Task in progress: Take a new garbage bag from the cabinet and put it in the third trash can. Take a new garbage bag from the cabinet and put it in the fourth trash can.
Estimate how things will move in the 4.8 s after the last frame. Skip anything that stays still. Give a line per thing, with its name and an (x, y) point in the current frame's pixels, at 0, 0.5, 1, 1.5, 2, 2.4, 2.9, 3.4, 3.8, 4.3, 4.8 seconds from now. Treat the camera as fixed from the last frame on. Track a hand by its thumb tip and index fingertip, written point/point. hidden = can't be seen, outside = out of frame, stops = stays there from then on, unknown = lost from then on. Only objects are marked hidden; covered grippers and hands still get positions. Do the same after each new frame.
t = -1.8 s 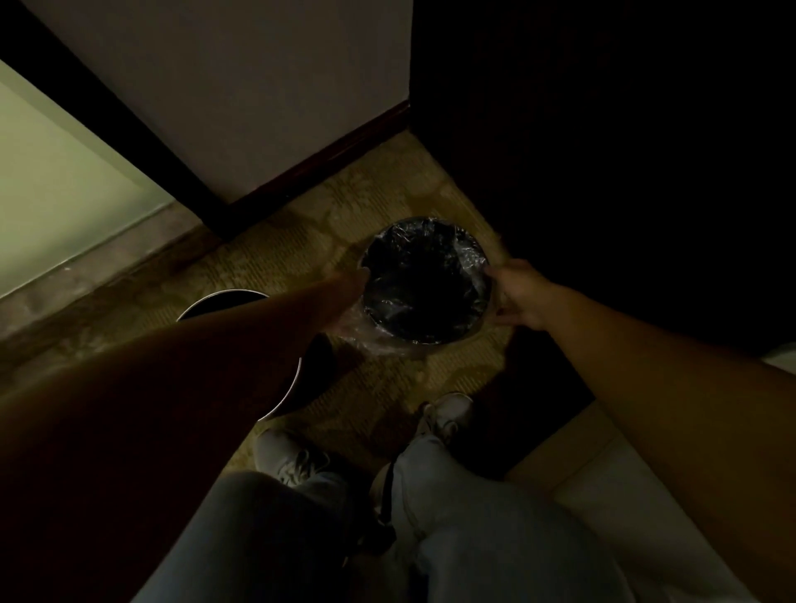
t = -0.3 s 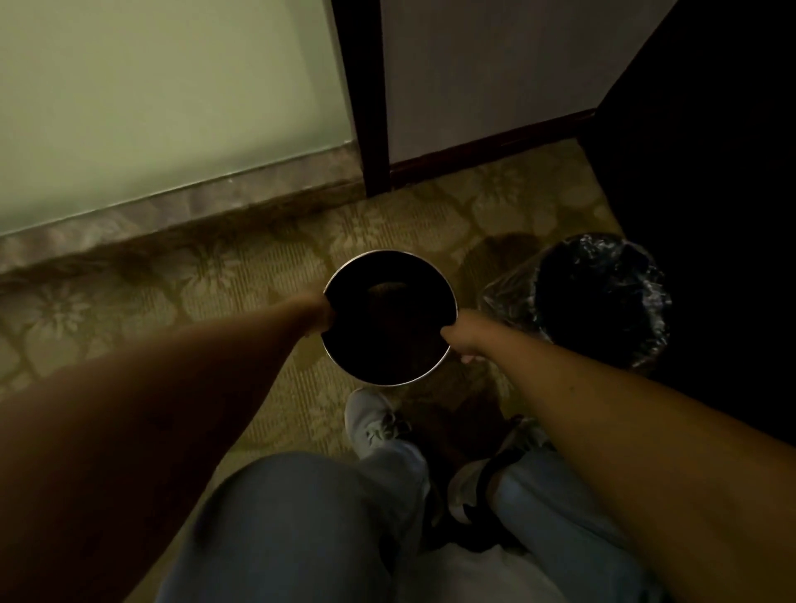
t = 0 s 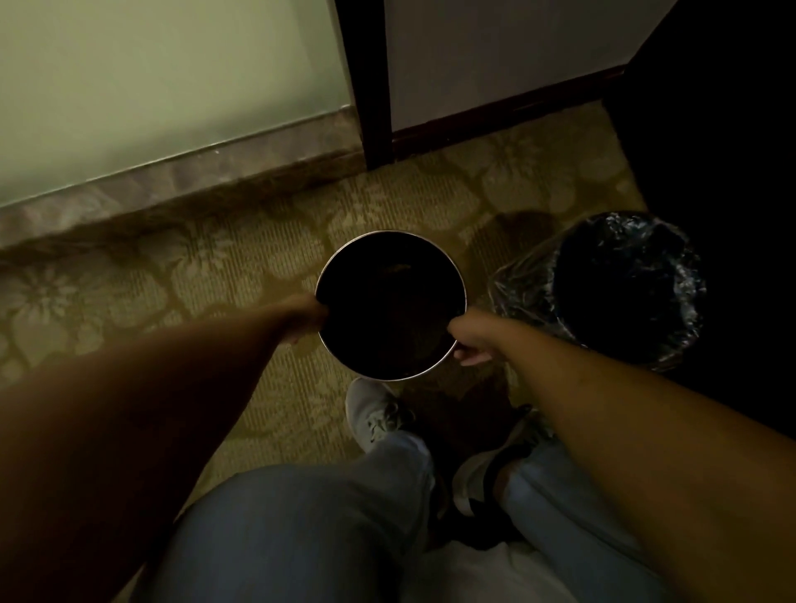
black bin sleeve with silver rim: (391, 306) (453, 236) outside (767, 303) (700, 290) (670, 311) (628, 289) (727, 271) (727, 271) hidden hidden
left hand: (329, 319)/(324, 323) (319, 242)/(318, 263) (599, 290)/(595, 323) (643, 262)/(610, 268) (615, 270)/(597, 280) (603, 301)/(593, 302) (570, 292)/(557, 305) (591, 60)/(571, 131) unknown
right hand: (452, 329)/(443, 331) (564, 281)/(551, 308) outside outside (739, 344)/(718, 350) (728, 345)/(701, 347) (661, 337)/(655, 354) (630, 48)/(593, 118) unknown

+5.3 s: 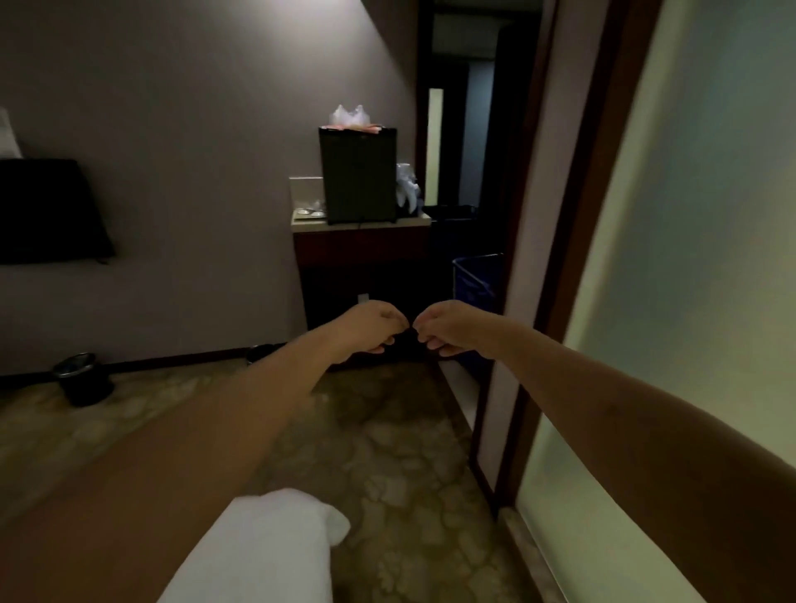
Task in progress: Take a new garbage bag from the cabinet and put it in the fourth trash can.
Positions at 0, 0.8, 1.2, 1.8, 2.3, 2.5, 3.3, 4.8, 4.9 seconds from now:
clear plastic garbage bag: (351, 117) (351, 117) (351, 117) (351, 117) (351, 117) (351, 117) (344, 115) (187, 178) (163, 187)
left hand: (405, 321)/(411, 325) (354, 201)/(357, 203) (328, 173)/(331, 174) (315, 160)/(317, 160) (329, 137)/(331, 135) (329, 127)/(331, 126) (335, 120)/(341, 121) (146, 165)/(146, 167) (116, 174)/(117, 178)
right hand: (420, 324)/(413, 329) (359, 205)/(354, 207) (331, 179)/(328, 180) (325, 158)/(322, 157) (338, 141)/(334, 140) (341, 131)/(336, 130) (350, 121)/(348, 118) (197, 160)/(204, 163) (175, 169)/(180, 175)

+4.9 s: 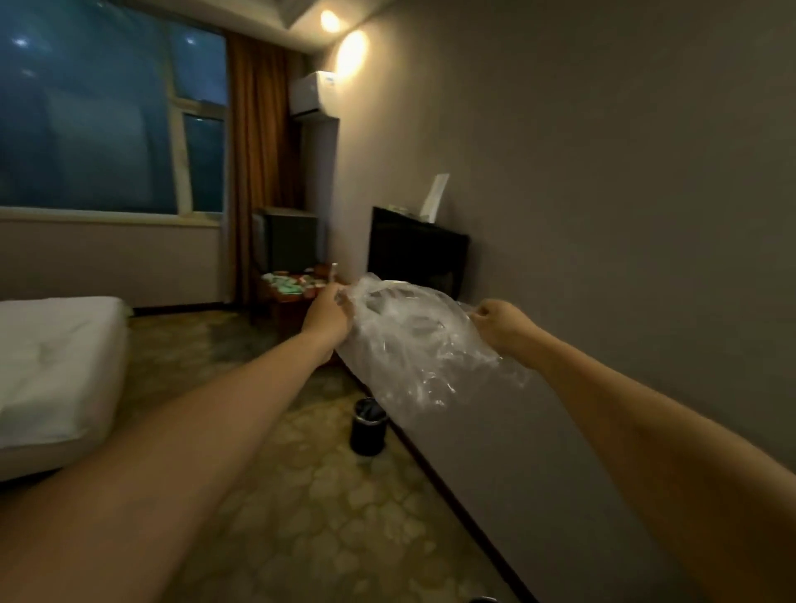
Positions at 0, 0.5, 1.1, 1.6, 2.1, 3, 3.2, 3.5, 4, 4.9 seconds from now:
clear plastic garbage bag: (420, 343) (233, 357) (177, 348) (192, 338) (163, 330) (10, 334) outside outside outside outside
left hand: (353, 289)/(356, 295) (182, 308)/(191, 300) (142, 308)/(139, 314) (164, 336)/(149, 355) (131, 358)/(132, 359) outside outside outside outside outside
right hand: (472, 316)/(475, 333) (252, 300)/(260, 319) (213, 313)/(213, 322) (189, 307)/(190, 313) (150, 304)/(152, 307) (4, 316)/(1, 322) outside outside outside outside

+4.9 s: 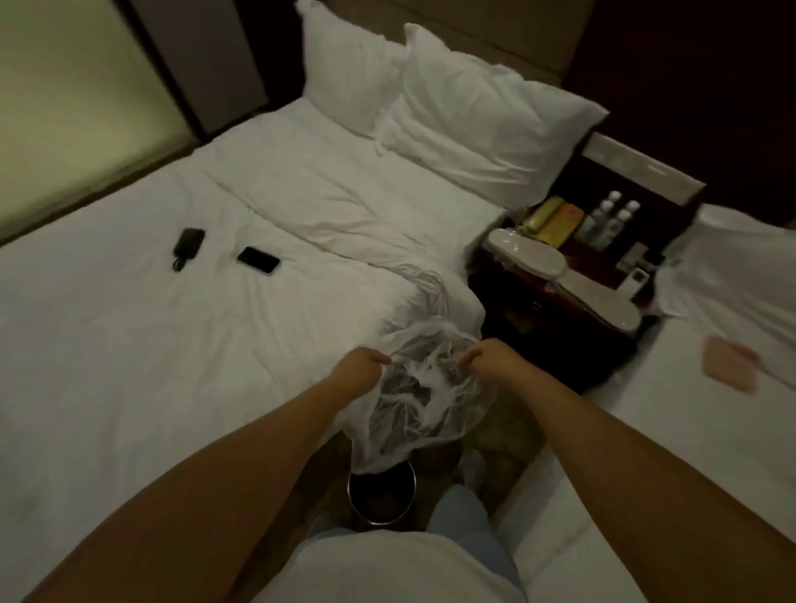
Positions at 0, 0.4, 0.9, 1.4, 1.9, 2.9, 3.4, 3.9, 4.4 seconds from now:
clear plastic garbage bag: (417, 393) (434, 366) (411, 412) (469, 453) (483, 351) (479, 425) (467, 413) (469, 410) (447, 398)
left hand: (371, 367)/(389, 365) (388, 374)/(376, 355) (389, 425)/(378, 414) (430, 465)/(416, 449) (488, 449)/(466, 431) (451, 446)/(425, 430) (442, 445)/(422, 429) (443, 439)/(415, 420) (442, 417)/(434, 413)
right hand: (469, 369)/(465, 375) (458, 333)/(460, 342) (443, 375)/(433, 371) (479, 410)/(468, 410) (515, 408)/(497, 398) (499, 389)/(488, 371) (492, 383)/(479, 360) (491, 379)/(478, 360) (459, 402)/(447, 395)

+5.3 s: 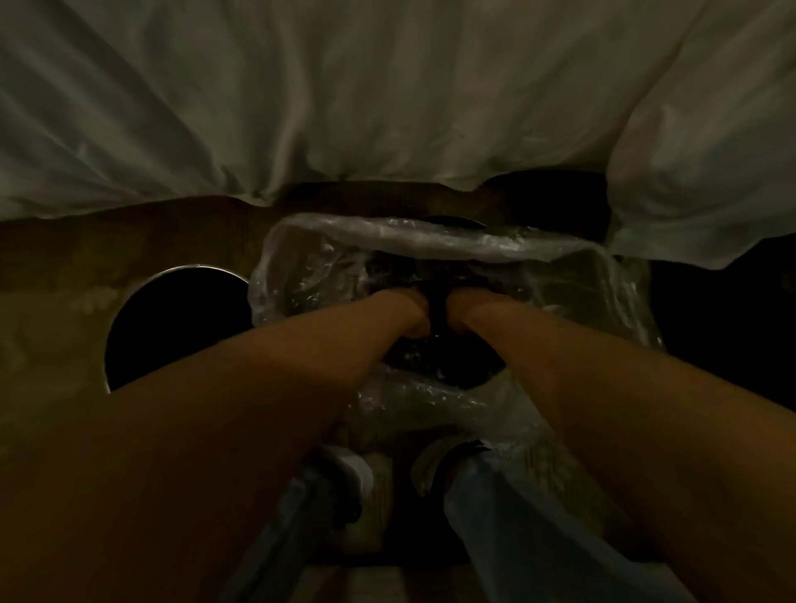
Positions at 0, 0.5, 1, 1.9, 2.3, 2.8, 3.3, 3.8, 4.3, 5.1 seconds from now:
black bin sleeve with silver rim: (187, 342) (187, 342) (187, 342) (187, 342) (187, 342) (187, 342) (187, 342) (187, 342) (206, 353) (212, 330)

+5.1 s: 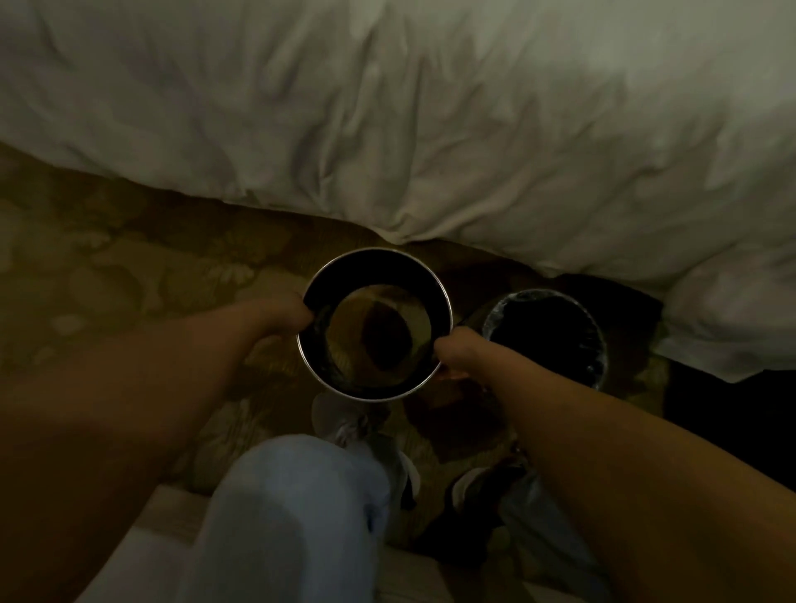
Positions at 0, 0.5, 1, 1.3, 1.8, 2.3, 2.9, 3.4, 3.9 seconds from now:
black bin sleeve with silver rim: (374, 324) (511, 303) (640, 398) (627, 382) (601, 355) (573, 347) (543, 350) stops
left hand: (308, 320)/(303, 328) (390, 276)/(385, 296) (532, 367)/(514, 381) (535, 343)/(513, 344) (520, 322)/(497, 321) (504, 322)/(487, 329) (496, 331)/(472, 336) (491, 344)/(480, 349) (491, 364)/(484, 340)
right hand: (437, 351)/(432, 353) (616, 372)/(604, 383) (761, 476)/(746, 491) (724, 467)/(744, 482) (682, 421)/(679, 427) (646, 392)/(638, 399) (611, 378)/(602, 394) (595, 382)/(595, 390) (585, 390)/(581, 377)

